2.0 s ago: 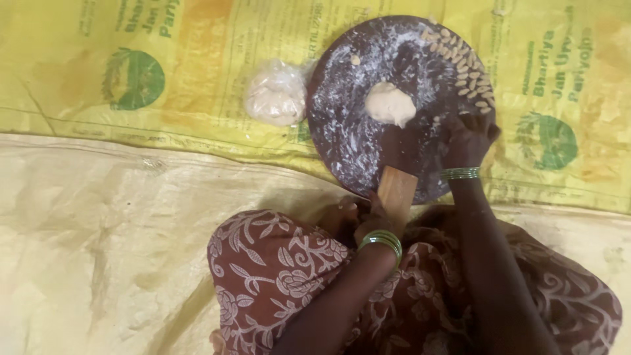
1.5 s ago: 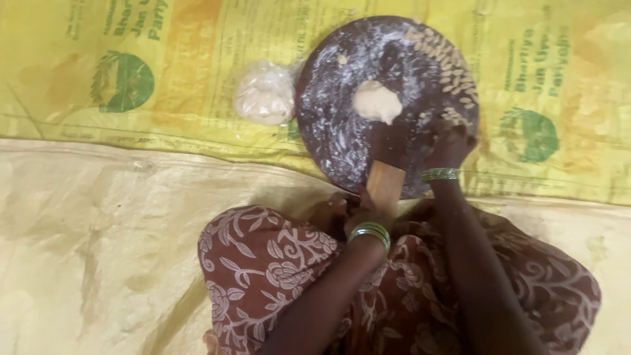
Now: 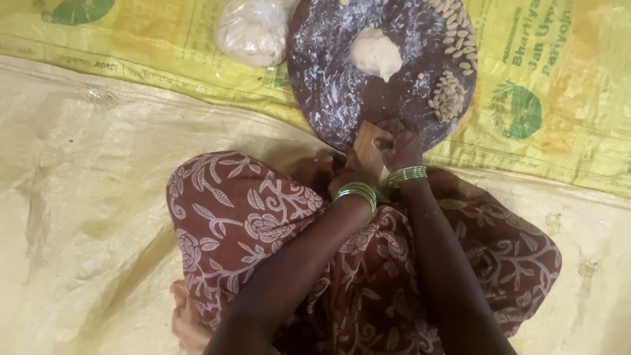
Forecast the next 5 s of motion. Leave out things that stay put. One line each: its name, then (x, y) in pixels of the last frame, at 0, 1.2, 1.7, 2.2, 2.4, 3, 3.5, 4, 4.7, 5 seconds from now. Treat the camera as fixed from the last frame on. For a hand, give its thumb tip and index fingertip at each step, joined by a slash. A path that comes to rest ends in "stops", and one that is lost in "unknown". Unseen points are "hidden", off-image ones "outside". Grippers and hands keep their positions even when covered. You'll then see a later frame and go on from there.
right hand: (380, 142)/(383, 126) (449, 91)/(448, 88) (433, 81)/(426, 68) (411, 129)/(407, 122) (393, 147)/(394, 141) (387, 144)/(384, 140) (385, 137)/(391, 126) (397, 123)/(399, 120) (430, 106)/(431, 102) (461, 78)/(461, 78)

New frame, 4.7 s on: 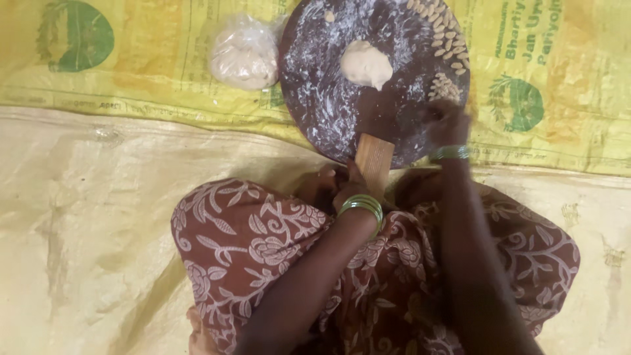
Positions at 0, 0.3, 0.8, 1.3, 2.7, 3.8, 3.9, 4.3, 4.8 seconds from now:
ridged wooden paddle: (373, 164) (371, 165) (370, 164) (369, 166) (377, 162) (388, 166) (388, 166) (375, 173) (374, 175)
small dough piece: hidden hidden hidden hidden hidden hidden hidden (470, 112) (456, 126)
left hand: (371, 192)/(344, 160) (362, 193)/(341, 163) (365, 191)/(340, 162) (359, 202)/(338, 167) (371, 197)/(347, 161) (379, 190)/(357, 156) (378, 195)/(357, 163) (370, 199)/(348, 166) (362, 201)/(357, 175)
right hand: (423, 113)/(423, 110) (452, 82)/(451, 82) (459, 94)/(458, 91) (450, 122)/(449, 113) (430, 96)/(429, 92) (437, 90)/(433, 75) (445, 90)/(446, 75) (467, 109)/(469, 106) (431, 135)/(427, 125)

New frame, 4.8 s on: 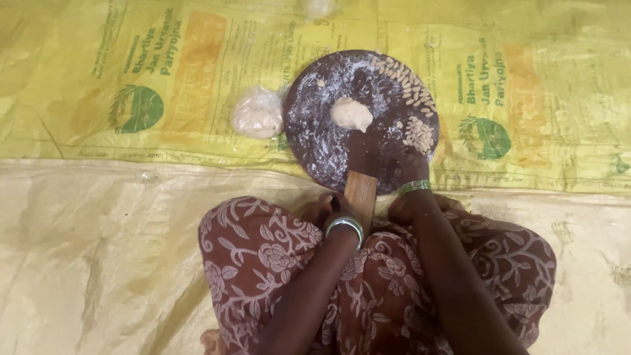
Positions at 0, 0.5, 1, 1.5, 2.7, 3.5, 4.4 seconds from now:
ridged wooden paddle: (360, 197) (354, 199) (356, 206) (373, 164) (373, 174) (363, 169) (364, 175)
small dough piece: (417, 147) (412, 159) (412, 188) hidden hidden (396, 134) hidden
left hand: (352, 220)/(346, 198) (342, 227)/(342, 215) (351, 246)/(340, 224) (389, 229)/(341, 184) (370, 194)/(334, 164) (362, 190)/(326, 160) (363, 207)/(333, 176)
right hand: (402, 160)/(398, 152) (420, 160)/(414, 156) (415, 182)/(414, 173) (419, 152)/(417, 153) (402, 134)/(404, 140) (394, 137)/(395, 127) (366, 161)/(362, 158)

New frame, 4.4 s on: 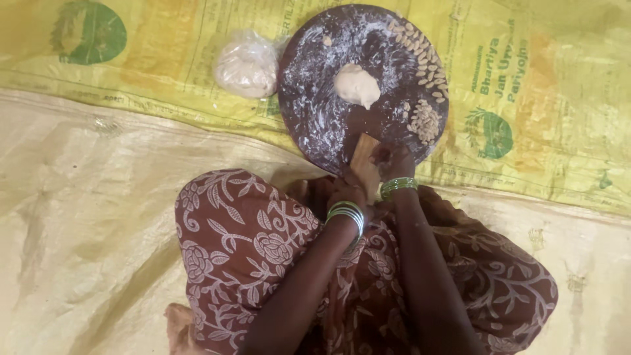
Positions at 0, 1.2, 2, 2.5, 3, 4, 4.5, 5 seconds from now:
large unwrapped dough lump: (356, 85) (356, 85) (356, 85) (356, 85) (356, 85) (356, 85) (356, 85) (365, 95)
left hand: (370, 210)/(341, 171) (370, 209)/(337, 163) (379, 204)/(339, 157) (379, 210)/(367, 167) outside outside/(413, 352) (389, 234)/(386, 224) (355, 111)/(367, 91)
right hand: (379, 159)/(375, 155) (421, 115)/(424, 116) (444, 122)/(439, 110) (448, 157)/(446, 145) (439, 155)/(431, 151) (396, 146)/(392, 139) (377, 111)/(384, 112) (378, 113)/(381, 113)

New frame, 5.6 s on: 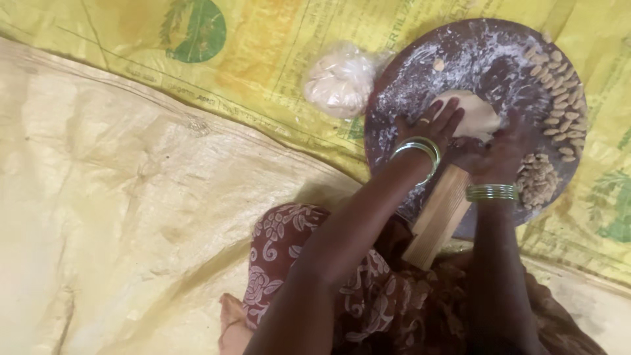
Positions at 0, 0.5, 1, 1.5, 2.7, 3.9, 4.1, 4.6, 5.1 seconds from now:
large unwrapped dough lump: (467, 114) (456, 90) (445, 75) (473, 136) (445, 132) (447, 114) (449, 115) (473, 159) (456, 151)
left hand: (446, 141)/(460, 109) (428, 133)/(428, 85) (425, 127)/(412, 97) (446, 142)/(466, 113) (435, 172)/(439, 145) (440, 172)/(438, 156) (442, 167)/(443, 146) (448, 158)/(458, 132) (451, 156)/(436, 142)
right hand: (469, 141)/(500, 116) (463, 86)/(461, 71) (462, 73)/(465, 53) (491, 155)/(486, 138) (449, 142)/(463, 117) (465, 97)/(483, 87) (470, 104)/(487, 83) (457, 199)/(467, 171) (479, 159)/(492, 142)

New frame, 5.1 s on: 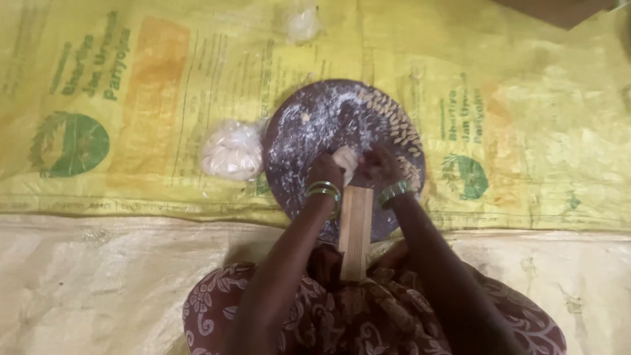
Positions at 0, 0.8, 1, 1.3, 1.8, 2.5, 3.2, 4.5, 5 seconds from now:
large unwrapped dough lump: (344, 164) (336, 174) (332, 172) (328, 172) (330, 167) (328, 165) (329, 164) (336, 177) (338, 172)
left hand: (341, 167)/(326, 161) (340, 222)/(339, 181) (345, 217)/(339, 179) (338, 204)/(335, 169) (323, 178)/(312, 162) (334, 182)/(333, 186) (332, 180)/(321, 181) (334, 186)/(326, 181) (338, 198)/(333, 197)
right hand: (359, 162)/(363, 148) (347, 161)/(344, 146) (342, 174)/(342, 157) (338, 160)/(339, 158) (339, 166)/(339, 156) (344, 149)/(343, 146) (340, 177)/(339, 150) (344, 194)/(345, 176) (342, 171)/(347, 154)

